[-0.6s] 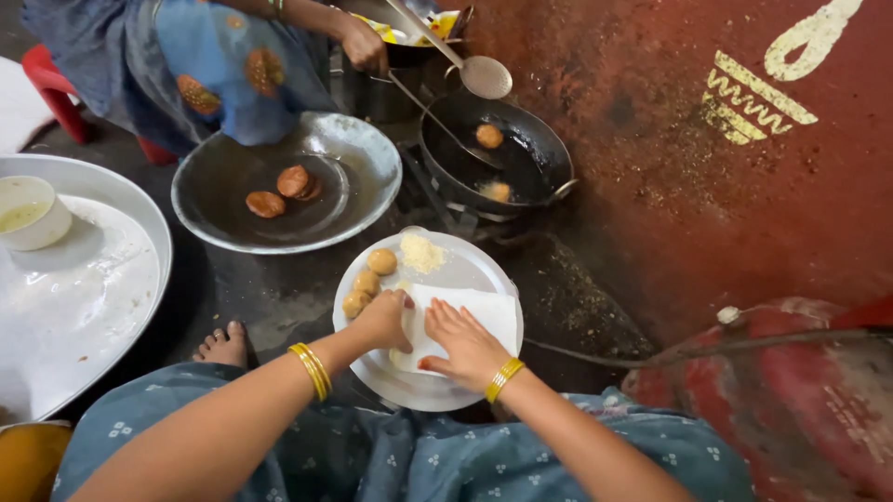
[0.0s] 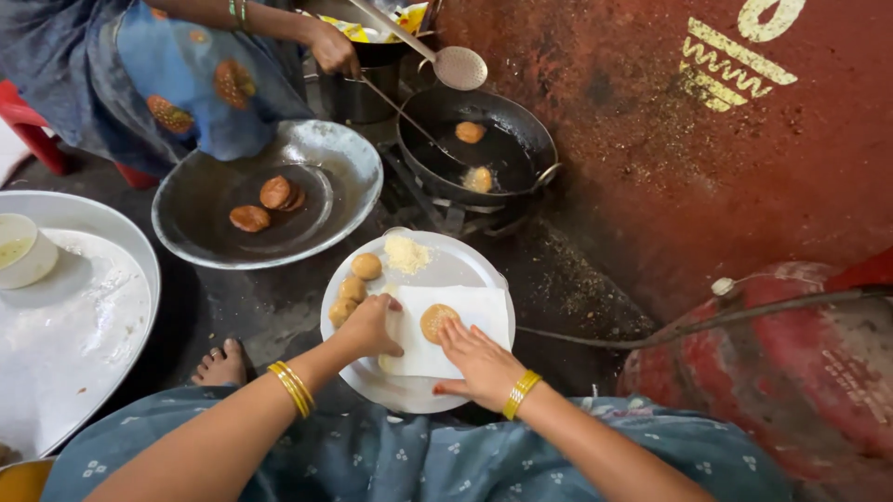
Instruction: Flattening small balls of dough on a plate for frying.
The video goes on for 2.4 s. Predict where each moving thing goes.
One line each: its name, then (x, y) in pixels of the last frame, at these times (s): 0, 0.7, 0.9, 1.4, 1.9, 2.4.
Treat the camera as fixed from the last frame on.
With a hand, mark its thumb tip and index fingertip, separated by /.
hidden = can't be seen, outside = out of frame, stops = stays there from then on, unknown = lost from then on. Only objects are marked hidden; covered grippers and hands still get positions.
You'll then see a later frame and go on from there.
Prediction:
right hand: (435, 390)/(442, 324) (408, 375)/(413, 314) (409, 412)/(414, 339) (430, 382)/(442, 321) (419, 357)/(425, 301) (400, 396)/(406, 327)

